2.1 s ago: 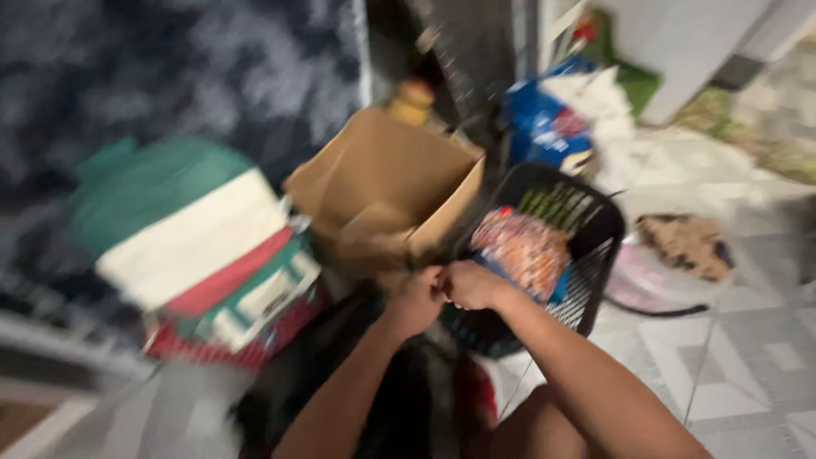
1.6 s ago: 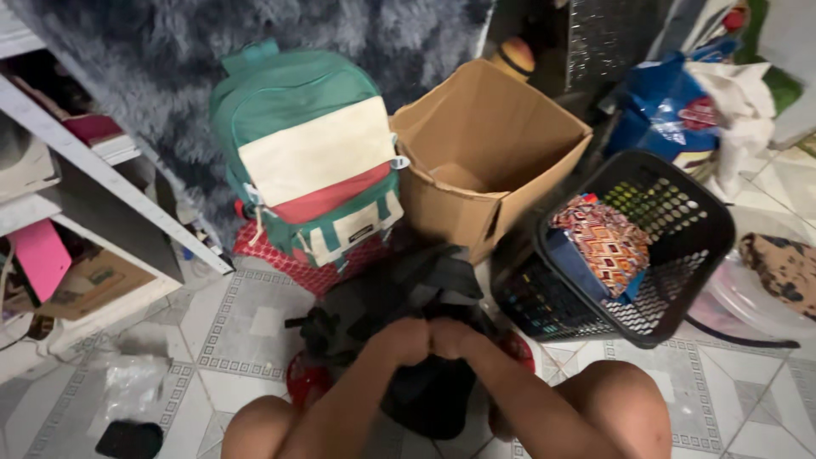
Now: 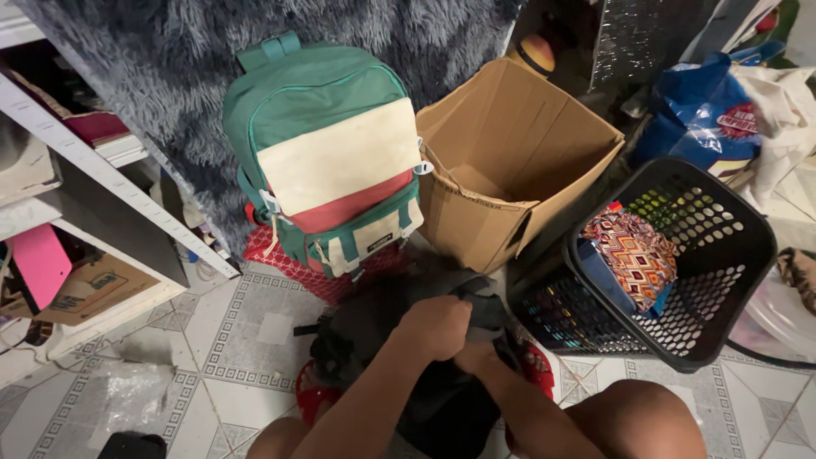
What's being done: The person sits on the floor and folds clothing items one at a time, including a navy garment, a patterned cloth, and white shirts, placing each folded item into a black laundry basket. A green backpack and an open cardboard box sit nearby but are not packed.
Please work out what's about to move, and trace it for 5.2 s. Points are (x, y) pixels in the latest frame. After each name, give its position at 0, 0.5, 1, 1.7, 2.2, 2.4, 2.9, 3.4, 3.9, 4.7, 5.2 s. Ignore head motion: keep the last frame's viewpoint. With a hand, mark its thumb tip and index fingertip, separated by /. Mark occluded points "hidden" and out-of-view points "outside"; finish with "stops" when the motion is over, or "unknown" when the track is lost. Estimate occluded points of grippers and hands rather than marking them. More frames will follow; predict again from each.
navy garment: hidden hidden hidden (484, 377) (542, 244) (522, 229) (499, 249) (487, 264) (485, 264) (485, 299) (508, 288)
black backpack: (414, 357) (423, 355) (422, 355) (414, 359) (460, 401) stops
left hand: (457, 329)/(459, 321) (467, 339)/(461, 320) (465, 338)/(459, 316) (462, 324)/(460, 303) (475, 302)/(473, 224) (431, 247)/(463, 196) (462, 243)/(446, 213) (459, 236)/(461, 219) (460, 252)/(466, 227) (481, 282)/(493, 269) (473, 308)/(465, 268)
right hand: (451, 345)/(450, 344) (458, 349)/(450, 332) (453, 339)/(457, 327) (481, 357)/(466, 334) (583, 245)/(537, 230) (561, 232)/(523, 222) (579, 230)/(535, 212) (526, 251)/(547, 201) (524, 275)/(523, 260) (507, 315)/(488, 267) (521, 282)/(512, 254)

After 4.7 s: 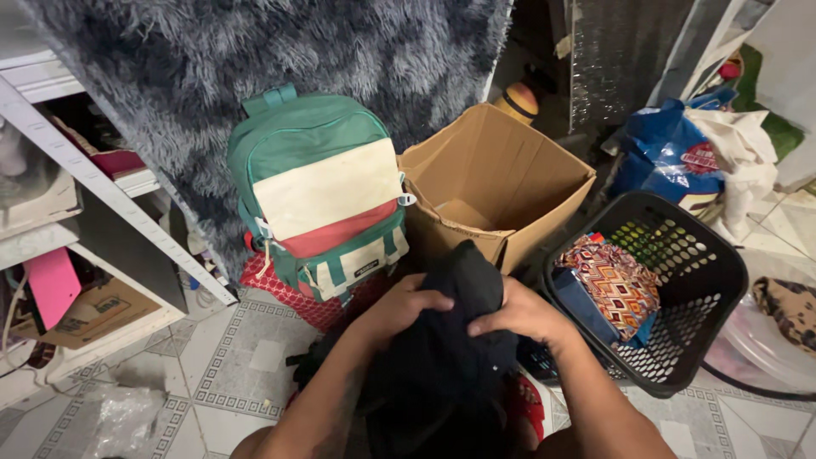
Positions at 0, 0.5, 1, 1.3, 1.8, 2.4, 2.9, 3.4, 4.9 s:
navy garment: (453, 319) (476, 309) (475, 286) (463, 286) (468, 286) (661, 244) (631, 251) (619, 258) (611, 269)
black backpack: (408, 418) (408, 418) (408, 418) (408, 418) (408, 418) (408, 418) (408, 418) (408, 418) (391, 367)
left hand: (448, 302)/(461, 291) (442, 326)/(438, 291) (449, 294)/(444, 258) (445, 289)/(436, 248) (459, 298)/(442, 253) (607, 265)/(582, 240) (579, 268)/(570, 237) (590, 285)/(598, 262) (399, 362)/(398, 346)
right hand: (473, 334)/(457, 290) (486, 303)/(479, 278) (498, 273)/(496, 252) (493, 298)/(482, 269) (485, 310)/(478, 269) (685, 262)/(684, 221) (600, 293)/(603, 250) (579, 293)/(595, 269) (422, 321)/(415, 289)

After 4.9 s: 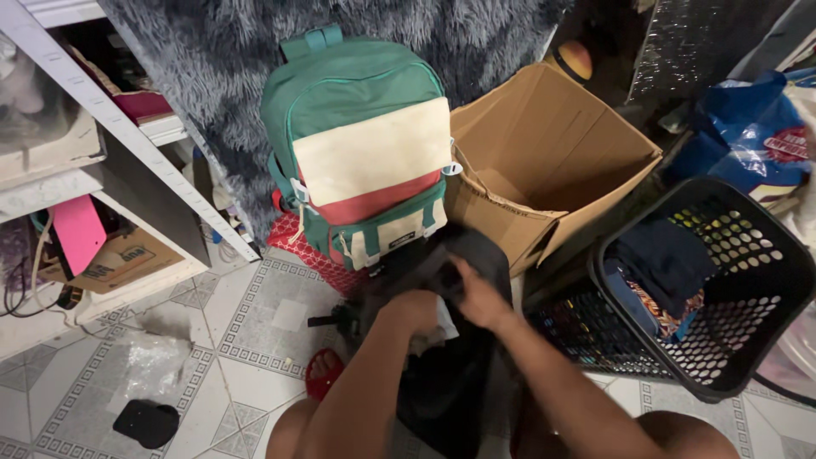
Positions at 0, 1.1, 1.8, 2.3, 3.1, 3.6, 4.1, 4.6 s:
plain white garment: (444, 321) hidden (524, 267) (506, 253) (544, 275) (536, 292) (535, 277) (532, 297)
left hand: (435, 333)/(433, 316) (426, 292)/(428, 278) (517, 268)/(508, 237) (473, 228)/(482, 217) (501, 306)/(505, 268) (540, 293)/(518, 224) (479, 316)/(483, 252) (528, 298)/(527, 269)
right hand: (458, 293)/(453, 258) (433, 334)/(431, 324) (540, 255)/(538, 236) (522, 295)/(531, 224) (606, 225)/(601, 224) (539, 267)/(535, 262) (578, 245)/(571, 244) (567, 244)/(565, 241)

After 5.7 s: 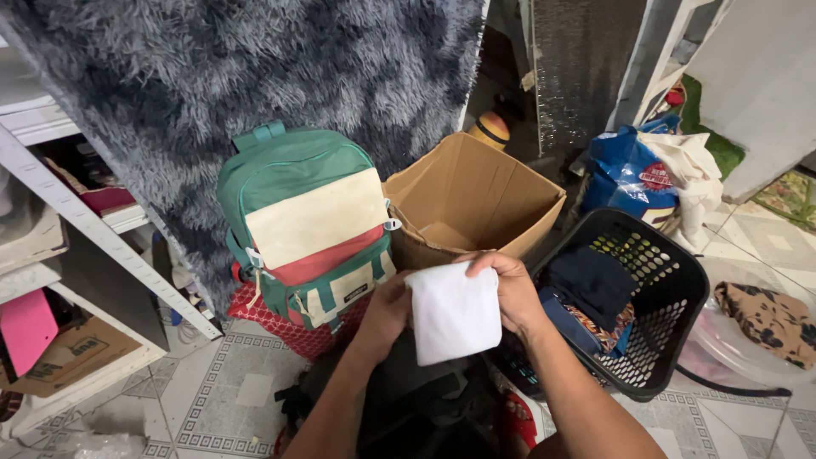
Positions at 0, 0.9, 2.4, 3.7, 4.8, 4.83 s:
plain white garment: (454, 311) (458, 313) (562, 304) (558, 315) stops
black backpack: (395, 408) (395, 408) (395, 408) (390, 383) (377, 380) (376, 380)
left hand: (419, 287)/(433, 277) (441, 290)/(423, 258) (550, 316)/(556, 312) (395, 390)/(402, 388) (381, 363)/(385, 343) (381, 362)/(384, 343)
right hand: (469, 275)/(472, 275) (464, 323)/(473, 257) (532, 336)/(528, 320) (419, 345)/(404, 315) (369, 403)/(372, 397) (372, 403)/(373, 397)

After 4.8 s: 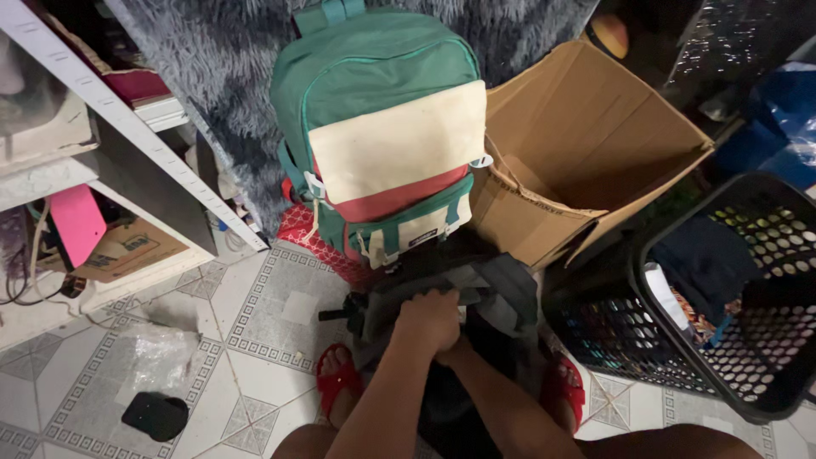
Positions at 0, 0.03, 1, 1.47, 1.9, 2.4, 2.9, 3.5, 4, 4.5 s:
white butterfly-print cloth: hidden hidden (528, 327) (537, 277) (547, 276) (536, 272) (551, 295) (624, 266) (543, 298) (559, 292)
left hand: (448, 320)/(452, 297) (448, 320)/(451, 296) (518, 262)/(537, 268) (526, 257)/(523, 241) (559, 289)/(544, 244) (557, 274)/(547, 244) (556, 278)/(548, 258) (488, 249)/(481, 226) (489, 243)/(533, 245) (558, 278)/(559, 256)
right hand: (416, 343)/(418, 335) (419, 342)/(420, 335) (554, 315)/(546, 301) (554, 301)/(552, 252) (564, 317)/(557, 260) (572, 284)/(571, 282) (588, 298)/(591, 247) (636, 247)/(621, 227) (555, 286)/(536, 269) (565, 257)/(554, 250)

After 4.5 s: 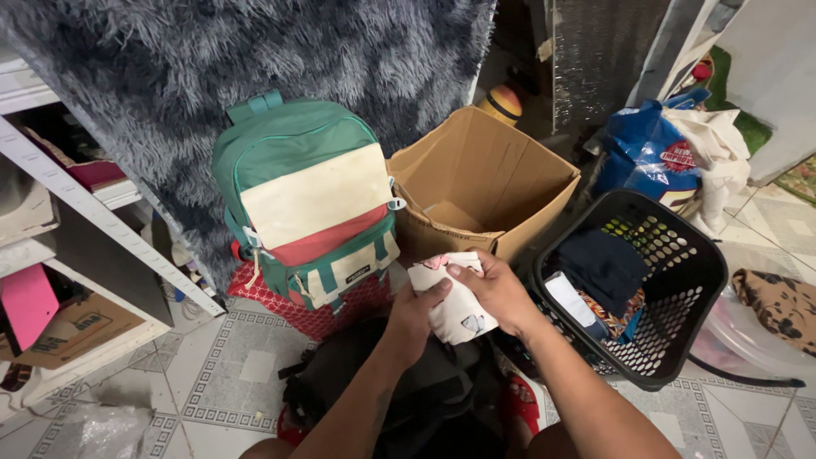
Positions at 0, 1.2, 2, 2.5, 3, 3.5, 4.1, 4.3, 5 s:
white butterfly-print cloth: (453, 296) (437, 292) (444, 293) (569, 244) (606, 261) (578, 271) (580, 265) (568, 254) (579, 264)
left hand: (445, 282)/(449, 268) (426, 269)/(418, 262) (418, 258)/(432, 258) (469, 297)/(471, 278) (559, 303)/(564, 284) (567, 300)/(568, 282) (549, 313)/(549, 292) (529, 313)/(527, 295) (432, 309)/(422, 291)
right hand: (452, 267)/(447, 265) (435, 268)/(436, 264) (459, 288)/(449, 272) (591, 251)/(586, 228) (618, 269)/(623, 262) (567, 294)/(561, 277) (561, 286)/(563, 277) (562, 260)/(561, 258) (523, 391)/(530, 375)

